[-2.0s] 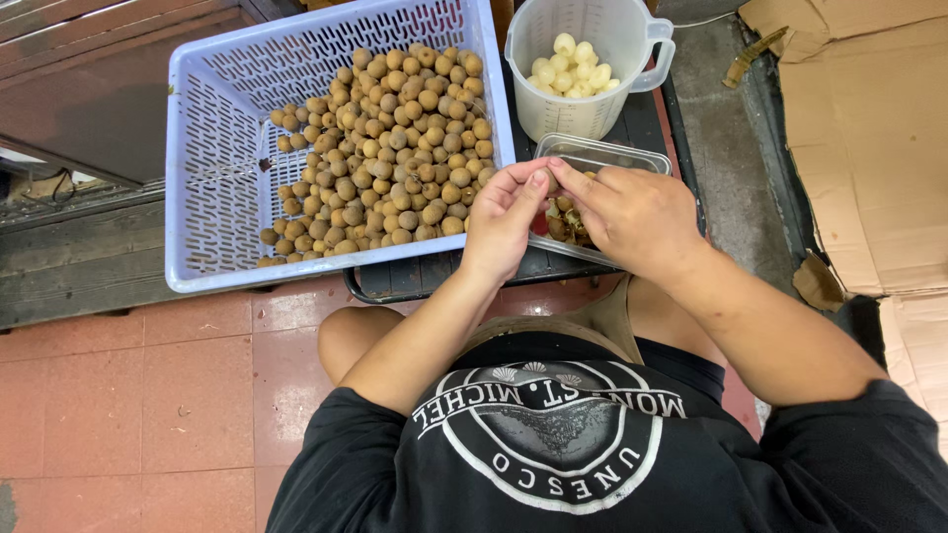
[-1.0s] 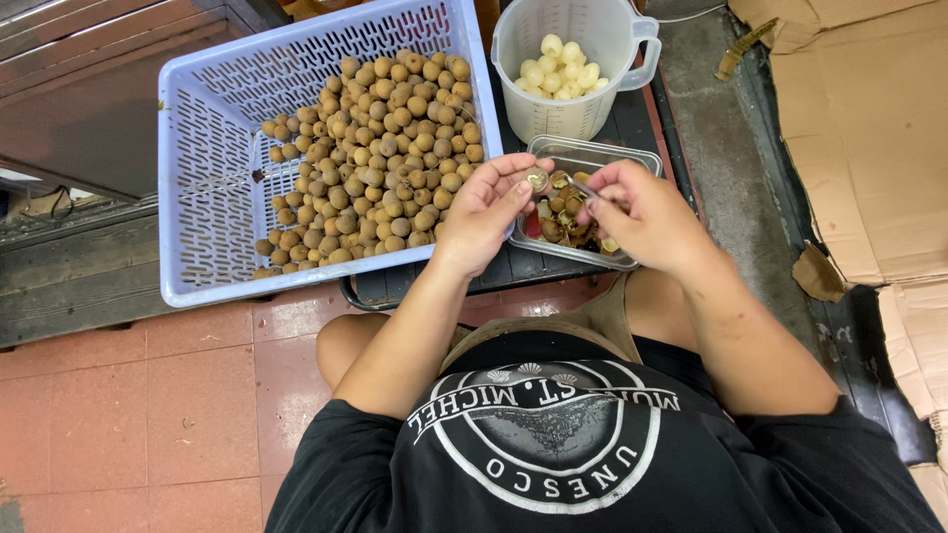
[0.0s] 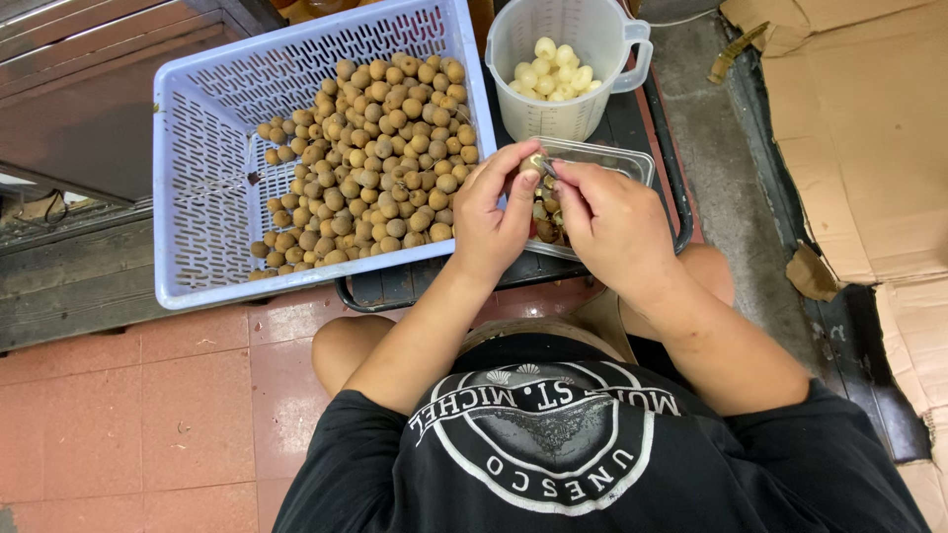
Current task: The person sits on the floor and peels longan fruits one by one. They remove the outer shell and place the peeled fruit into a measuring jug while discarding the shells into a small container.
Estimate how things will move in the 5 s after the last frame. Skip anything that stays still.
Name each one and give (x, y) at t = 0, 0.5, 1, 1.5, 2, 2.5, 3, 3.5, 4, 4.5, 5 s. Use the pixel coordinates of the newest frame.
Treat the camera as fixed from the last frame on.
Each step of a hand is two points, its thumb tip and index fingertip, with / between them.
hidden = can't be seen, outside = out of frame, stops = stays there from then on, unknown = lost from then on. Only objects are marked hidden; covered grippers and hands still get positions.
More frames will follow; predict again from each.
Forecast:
small metal pitting tool: (551, 169) (546, 172) (548, 172) (554, 184) (545, 192) (593, 163) (556, 189) (585, 152) (604, 145) (606, 154) (593, 160)
longan fruit: (533, 164) (534, 172) (540, 172) (546, 186) (531, 186) (527, 162) (540, 183) (543, 170) (555, 171) (546, 153) (549, 166)
left hand: (533, 173)/(531, 145) (519, 145)/(538, 159) (533, 167)/(539, 163) (541, 160)/(529, 202) (520, 149)/(530, 198) (523, 160)/(523, 165) (536, 198)/(545, 161) (532, 185)/(541, 156) (549, 186)/(553, 153) (543, 173)/(539, 138) (546, 180)/(560, 155)
right hand: (561, 187)/(559, 168) (553, 185)/(564, 184) (558, 185)/(565, 178) (569, 199)/(567, 183) (550, 189)/(545, 213) (588, 176)/(590, 173) (558, 189)/(551, 173) (578, 160)/(582, 151) (576, 159)/(570, 159) (591, 168)/(590, 152) (580, 175)/(578, 155)

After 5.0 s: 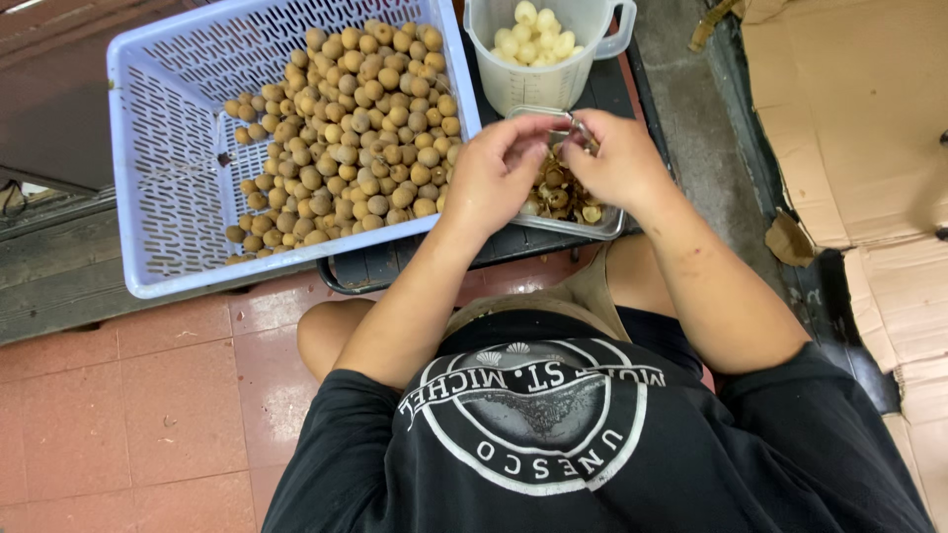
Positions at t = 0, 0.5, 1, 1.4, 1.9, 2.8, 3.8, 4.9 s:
small metal pitting tool: (582, 135) (529, 201) (575, 151) (578, 151) (572, 148) (573, 134) (584, 133) (646, 12)
longan fruit: (538, 141) (540, 154) (543, 167) (542, 167) (538, 163) (534, 142) (539, 136) (588, 7)
left hand: (535, 155)/(549, 128) (506, 160)/(512, 137) (540, 176)/(531, 148) (529, 166)/(543, 146) (537, 170)/(548, 145) (519, 144)/(540, 126) (535, 150)/(533, 131) (558, 178)/(537, 144)
right hand: (570, 150)/(566, 130) (546, 219)/(512, 214) (540, 187)/(551, 159) (546, 187)/(553, 166) (540, 169)/(550, 160) (545, 157)/(551, 140) (547, 140)/(552, 137) (595, 5)/outside

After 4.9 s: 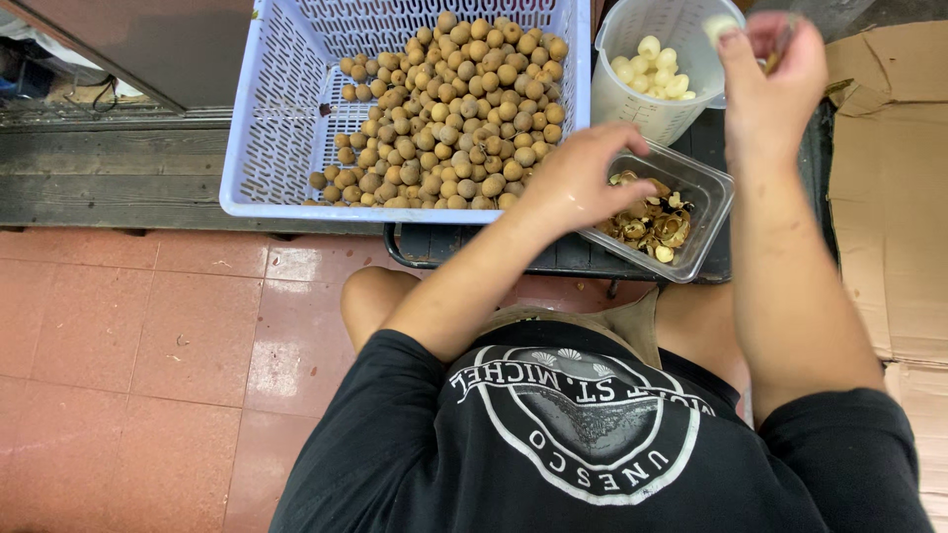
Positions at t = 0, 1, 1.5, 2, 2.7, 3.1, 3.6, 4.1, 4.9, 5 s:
small metal pitting tool: (779, 47) (633, 171) (630, 173) (637, 173) (647, 173) (637, 178) (645, 178) (638, 174) (640, 171) (643, 162)
longan fruit: hidden (590, 136) (606, 152) (606, 143) (601, 168) (619, 190) (613, 169) (611, 153) (617, 162) (619, 156)
left hand: (650, 188)/(639, 149) (575, 133)/(595, 114) (594, 151)/(614, 135) (608, 148)/(618, 132) (605, 167)/(621, 138) (618, 184)/(628, 139) (611, 184)/(621, 153) (606, 169)/(611, 134) (618, 169)/(627, 137) (617, 164)/(626, 141)
right hand: (730, 29)/(752, 25) (644, 187)/(631, 137) (649, 185)/(621, 137) (643, 169)/(627, 130) (668, 189)/(656, 141) (648, 187)/(630, 162) (653, 202)/(647, 170) (649, 196)/(648, 181) (654, 191)/(656, 173) (657, 187)/(661, 173)

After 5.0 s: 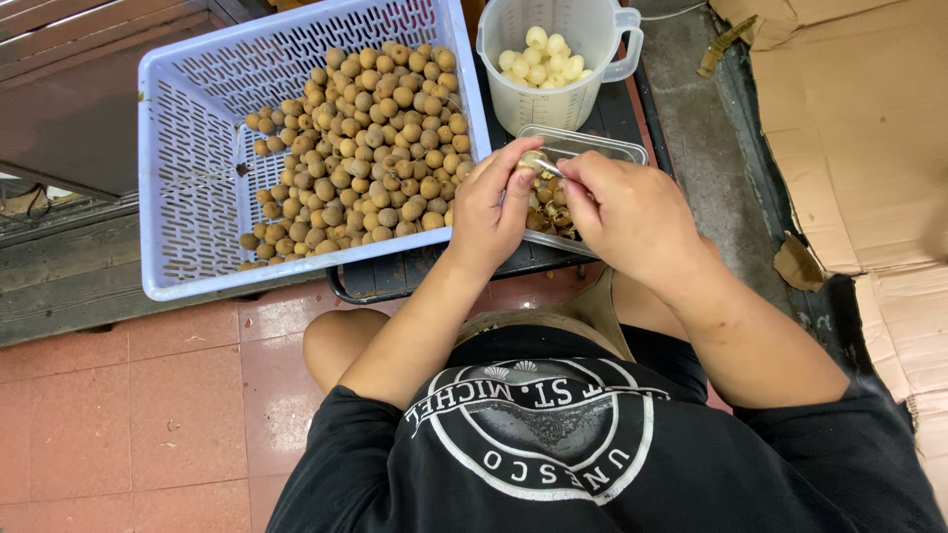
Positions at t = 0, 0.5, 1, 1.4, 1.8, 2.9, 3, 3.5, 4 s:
small metal pitting tool: (548, 166) (551, 174) (540, 182) (546, 181) (566, 169) (571, 167) (577, 181) hidden hidden
longan fruit: (529, 163) (533, 166) (525, 183) (533, 178) (538, 164) (533, 140) (536, 145) (535, 158) (526, 161)
left hand: (528, 171)/(532, 148) (515, 149)/(537, 149) (521, 144)/(509, 195) (521, 138)/(525, 184) (537, 136)/(523, 172) (527, 155)/(531, 119) (532, 161)/(534, 123) (530, 165)/(530, 144) (515, 176)/(513, 140)
right hand: (567, 187)/(567, 172) (562, 186)/(575, 181) (554, 195)/(557, 182) (556, 180)/(547, 197) (569, 170)/(559, 187) (565, 185)/(559, 167) (573, 197)/(570, 166) (573, 190)/(546, 143) (562, 198)/(527, 158)

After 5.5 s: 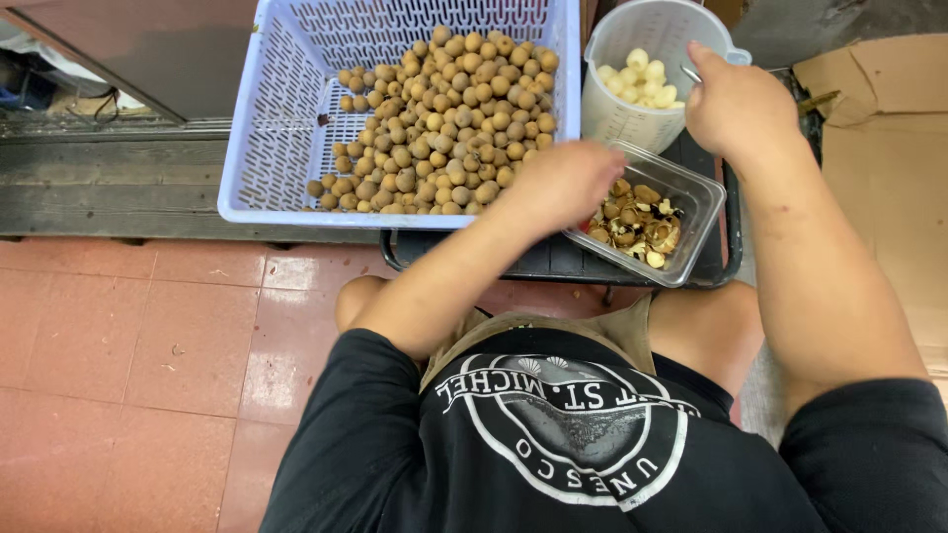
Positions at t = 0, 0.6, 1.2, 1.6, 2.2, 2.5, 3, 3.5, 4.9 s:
small metal pitting tool: (690, 74) (705, 201) (700, 217) (683, 206) (654, 188) (637, 178) (663, 186) hidden (669, 185)
longan fruit: hidden hidden hidden hidden (518, 79) (611, 150) (630, 164) (646, 160) (643, 166)
left hand: (612, 170)/(607, 171) (452, 109)/(453, 92) (463, 125)/(469, 94) (482, 74)/(480, 71) (530, 94)/(535, 62) (595, 145)/(622, 126) (625, 174)/(641, 146) (630, 148)/(653, 154) (635, 173)/(647, 145)
right hand: (702, 95)/(699, 49) (673, 206)/(680, 158) (681, 234)/(682, 184) (669, 255)/(652, 215) (636, 231)/(617, 193) (647, 191)/(634, 128) (676, 203)/(652, 150) (674, 190)/(665, 150) (680, 209)/(674, 191)

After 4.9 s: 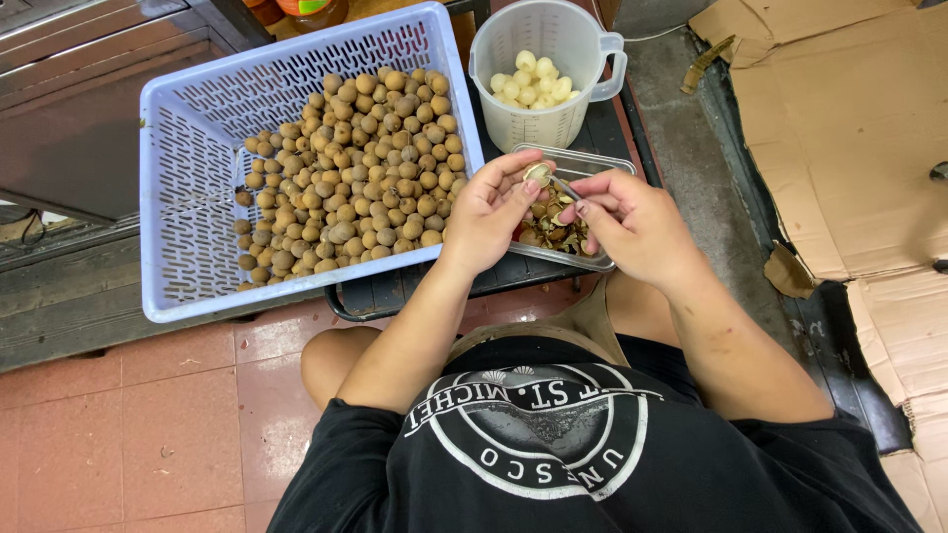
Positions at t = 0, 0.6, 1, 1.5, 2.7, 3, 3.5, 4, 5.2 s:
small metal pitting tool: (566, 188) (559, 182) (552, 176) (545, 177) (568, 188) (558, 182) (582, 186) (565, 180) (579, 181)
longan fruit: (538, 176) (534, 172) (536, 172) (532, 179) (540, 177) (542, 176) (538, 178) (544, 182) (528, 151)
left hand: (532, 186)/(537, 156) (534, 187)/(532, 155) (536, 182)/(537, 153) (519, 164)/(531, 171) (551, 168)/(555, 190) (534, 141)/(560, 191) (537, 175)/(540, 173) (544, 183)/(550, 153) (524, 161)/(524, 134)
right hand: (582, 208)/(573, 192) (572, 201)/(566, 185) (569, 198)/(561, 179) (557, 193)/(556, 181) (584, 196)/(584, 203) (566, 185)/(557, 201) (588, 188)/(579, 196) (561, 183)/(560, 168) (578, 195)/(573, 160)

